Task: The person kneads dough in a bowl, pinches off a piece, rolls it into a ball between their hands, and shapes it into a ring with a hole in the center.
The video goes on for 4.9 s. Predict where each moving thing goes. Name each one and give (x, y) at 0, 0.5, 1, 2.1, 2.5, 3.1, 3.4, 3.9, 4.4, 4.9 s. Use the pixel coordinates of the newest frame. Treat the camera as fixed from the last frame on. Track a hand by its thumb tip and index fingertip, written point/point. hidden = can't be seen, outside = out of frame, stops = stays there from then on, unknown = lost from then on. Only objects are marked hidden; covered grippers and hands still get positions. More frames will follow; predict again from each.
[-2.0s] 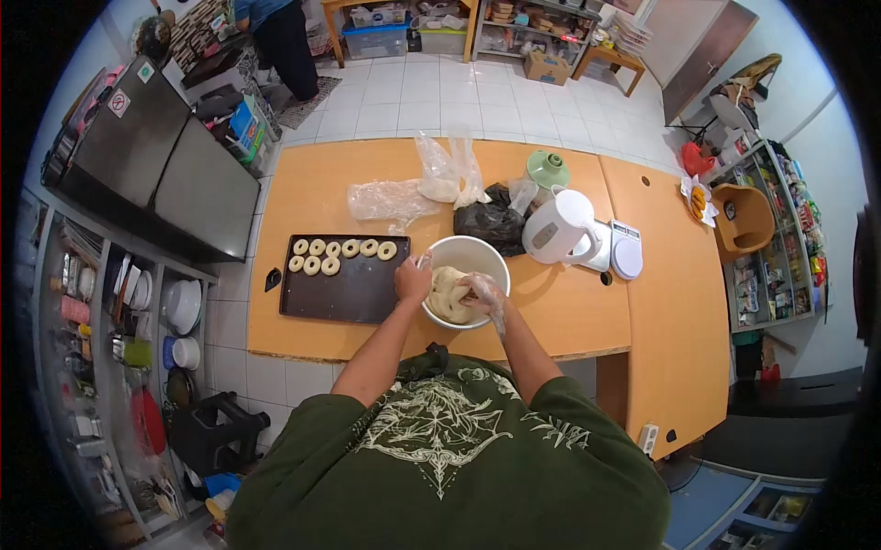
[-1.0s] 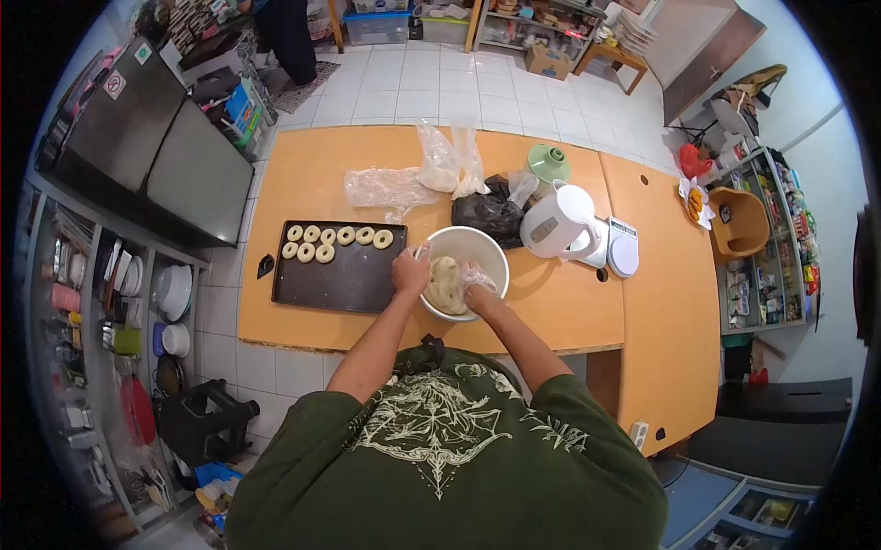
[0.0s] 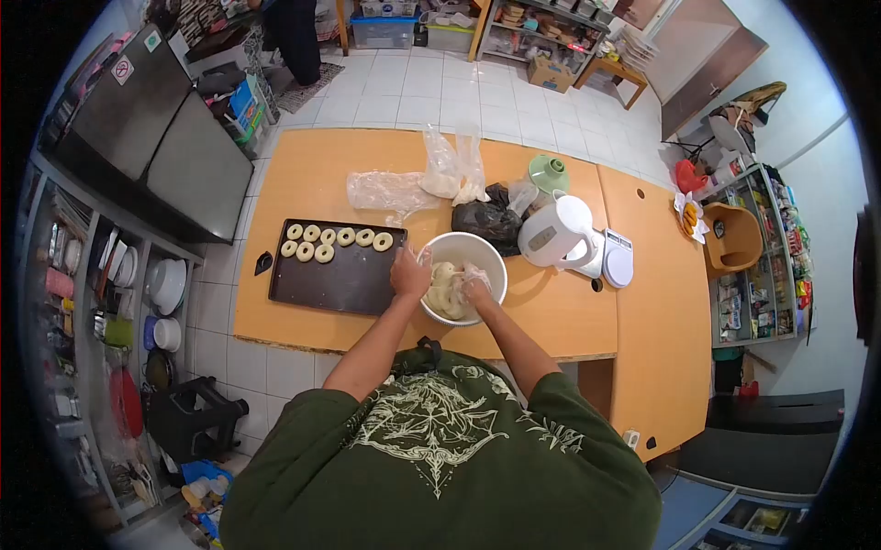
large lump of dough: (447, 291) (454, 295) (457, 296) (463, 298) (495, 272) stops
small dough ball: hidden hidden hidden (483, 251) (456, 268) (461, 261) (468, 263) (481, 269) (487, 272) (471, 269)
left hand: (430, 251)/(416, 254) (450, 303)/(450, 269) (449, 293)/(448, 269) (461, 286)/(453, 262) (440, 223)/(481, 232) (458, 226)/(470, 219) (473, 223)/(489, 216) (469, 220)/(492, 193) (474, 232)/(497, 213) (443, 202)/(477, 187)
right hand: (454, 279)/(458, 270) (454, 283)/(457, 271) (452, 276)/(459, 276) (498, 241)/(488, 242) (467, 258)/(466, 257) (505, 248)/(511, 221) (477, 249)/(488, 200) (518, 233)/(499, 205) (528, 225)/(511, 196) (507, 246)/(497, 200)

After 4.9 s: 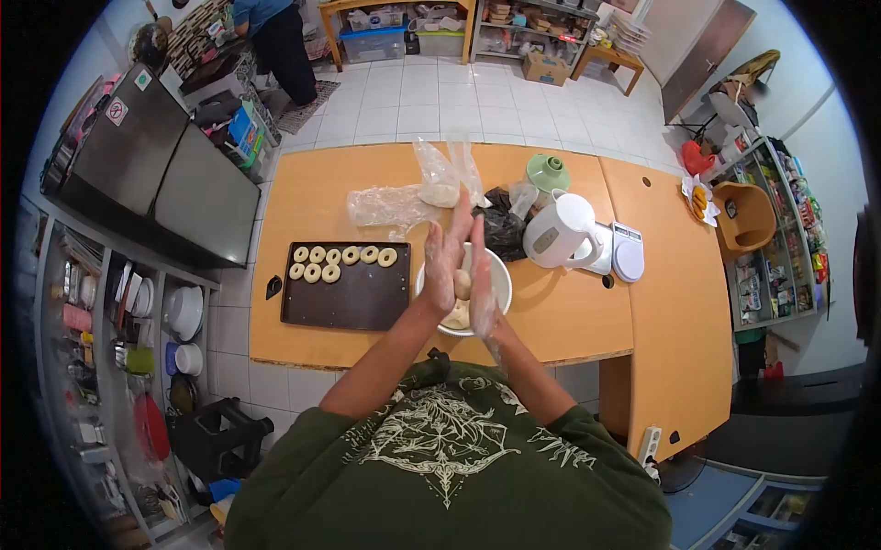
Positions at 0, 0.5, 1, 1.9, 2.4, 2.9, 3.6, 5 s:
left hand: (425, 221)/(464, 200) (455, 245)/(478, 227) (475, 234)/(468, 196) (458, 238)/(470, 226) (436, 237)/(463, 221) (467, 259)/(478, 243) (451, 247)/(472, 239) (446, 222)/(466, 204)
right hand: (491, 260)/(483, 211) (512, 238)/(497, 202) (498, 247)/(478, 227) (509, 231)/(487, 206) (494, 259)/(483, 216) (523, 249)/(498, 211) (504, 251)/(486, 210) (513, 243)/(483, 218)

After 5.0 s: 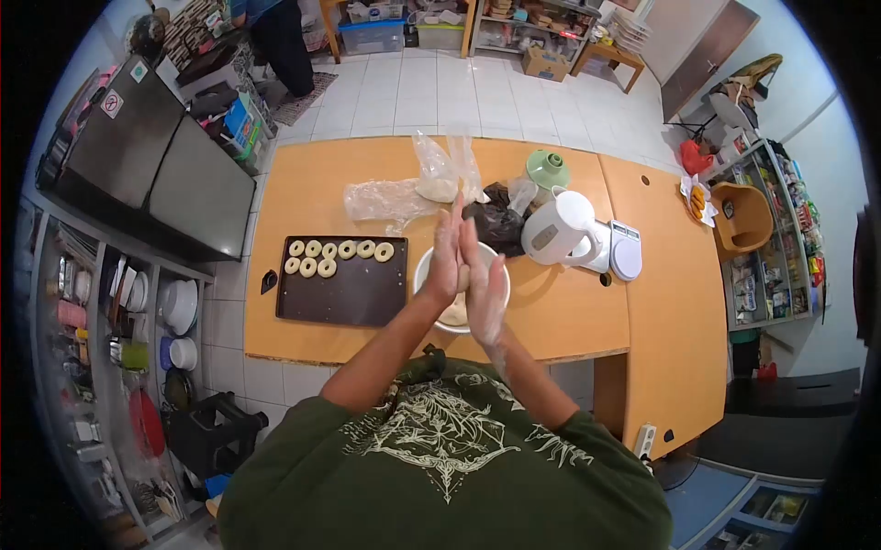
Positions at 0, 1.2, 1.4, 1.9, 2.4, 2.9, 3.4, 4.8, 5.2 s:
left hand: (446, 220)/(467, 201) (437, 240)/(488, 240) (429, 233)/(479, 228) (428, 251)/(507, 242) (427, 247)/(507, 258) (434, 249)/(498, 259) (427, 258)/(508, 263) (437, 254)/(506, 260) (409, 254)/(498, 236)
right hand: (516, 242)/(484, 215) (456, 255)/(471, 215) (427, 288)/(448, 238) unknown

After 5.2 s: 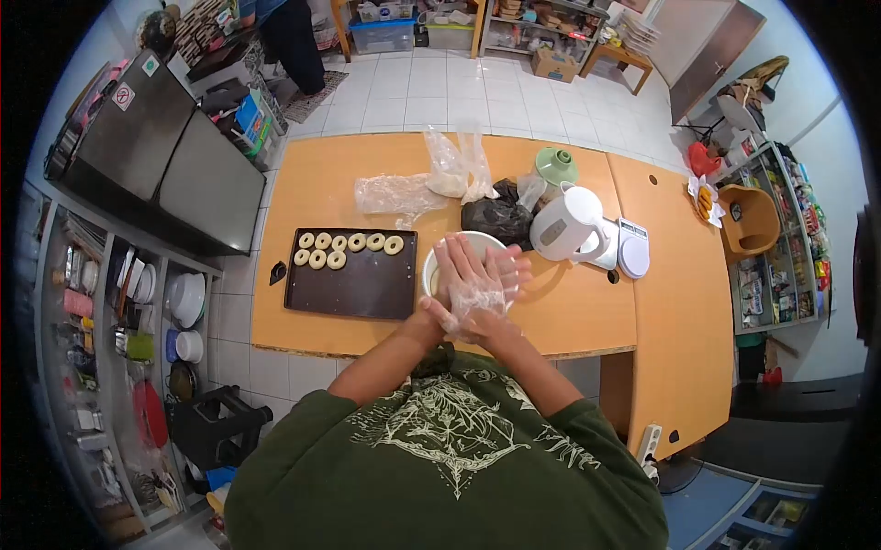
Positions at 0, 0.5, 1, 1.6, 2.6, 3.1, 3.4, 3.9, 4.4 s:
left hand: (420, 238)/(508, 221) (449, 231)/(509, 245) (440, 222)/(492, 220) (444, 231)/(446, 190) (472, 232)/(479, 213) (444, 211)/(471, 212) (452, 227)/(497, 231) (448, 223)/(497, 227) (446, 228)/(507, 243)
right hand: (423, 299)/(448, 241) (465, 254)/(459, 218) (460, 251)/(473, 216) (526, 253)/(514, 202) (530, 227)/(520, 197) (472, 264)/(469, 221) (482, 271)/(483, 215) (452, 283)/(469, 227) (497, 244)/(502, 189)

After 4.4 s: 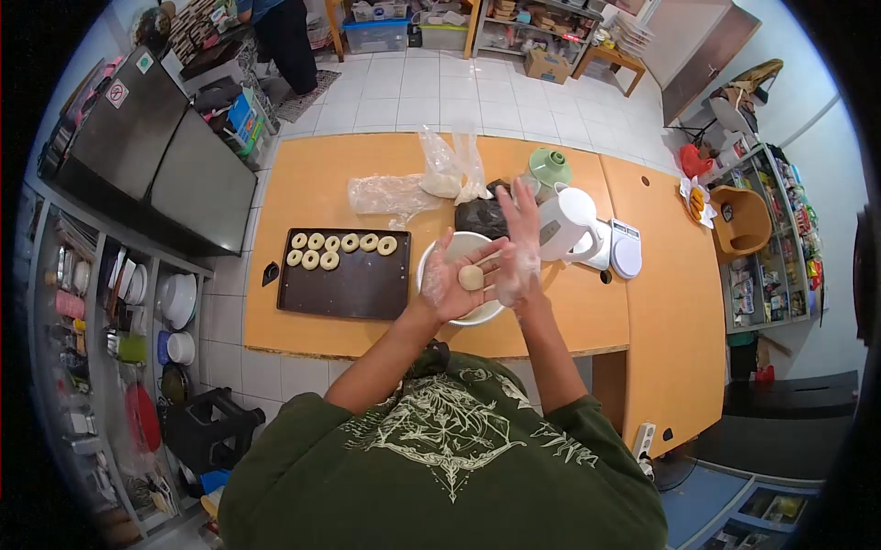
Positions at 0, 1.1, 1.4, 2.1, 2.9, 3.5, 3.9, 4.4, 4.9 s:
left hand: (443, 229)/(503, 243) (437, 231)/(500, 231) (430, 220)/(494, 222) (433, 230)/(500, 232) (414, 236)/(488, 218) (446, 242)/(515, 250) (444, 251)/(510, 257) (416, 311)/(421, 258) (445, 237)/(497, 234)
right hand: (496, 244)/(500, 190) (450, 274)/(474, 222) (435, 288)/(449, 225) (427, 292)/(448, 236) (429, 292)/(443, 234) (446, 273)/(464, 224) (451, 277)/(470, 235) (422, 304)/(427, 256) (494, 252)/(500, 209)

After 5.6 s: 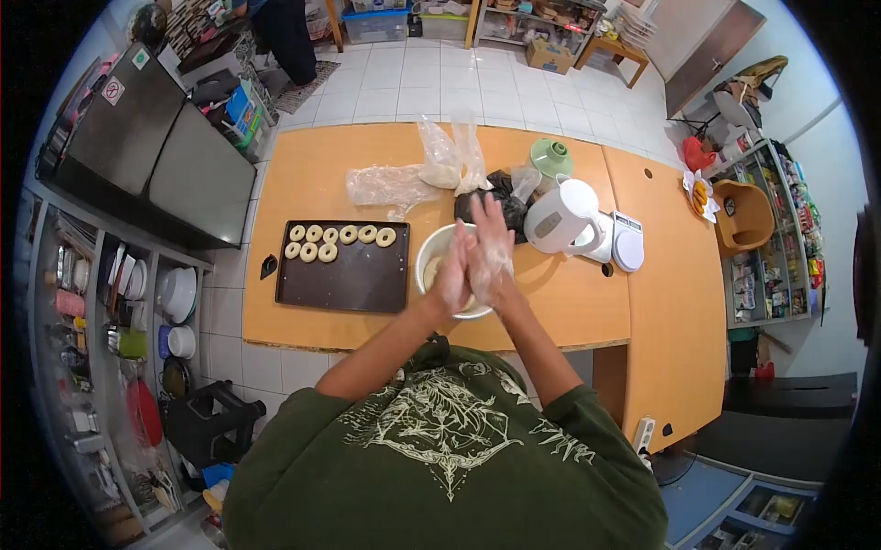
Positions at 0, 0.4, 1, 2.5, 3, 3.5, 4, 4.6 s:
left hand: (455, 225)/(492, 216) (436, 223)/(489, 230) (438, 223)/(497, 222) (442, 233)/(499, 238) (440, 227)/(504, 234) (428, 219)/(492, 229) (453, 234)/(500, 243) (450, 231)/(505, 238)
right hand: (465, 235)/(479, 199) (442, 269)/(460, 210) (446, 239)/(462, 200) (446, 257)/(465, 218) (433, 279)/(445, 234) (445, 277)/(457, 234) (510, 238)/(500, 205) (433, 272)/(449, 224)

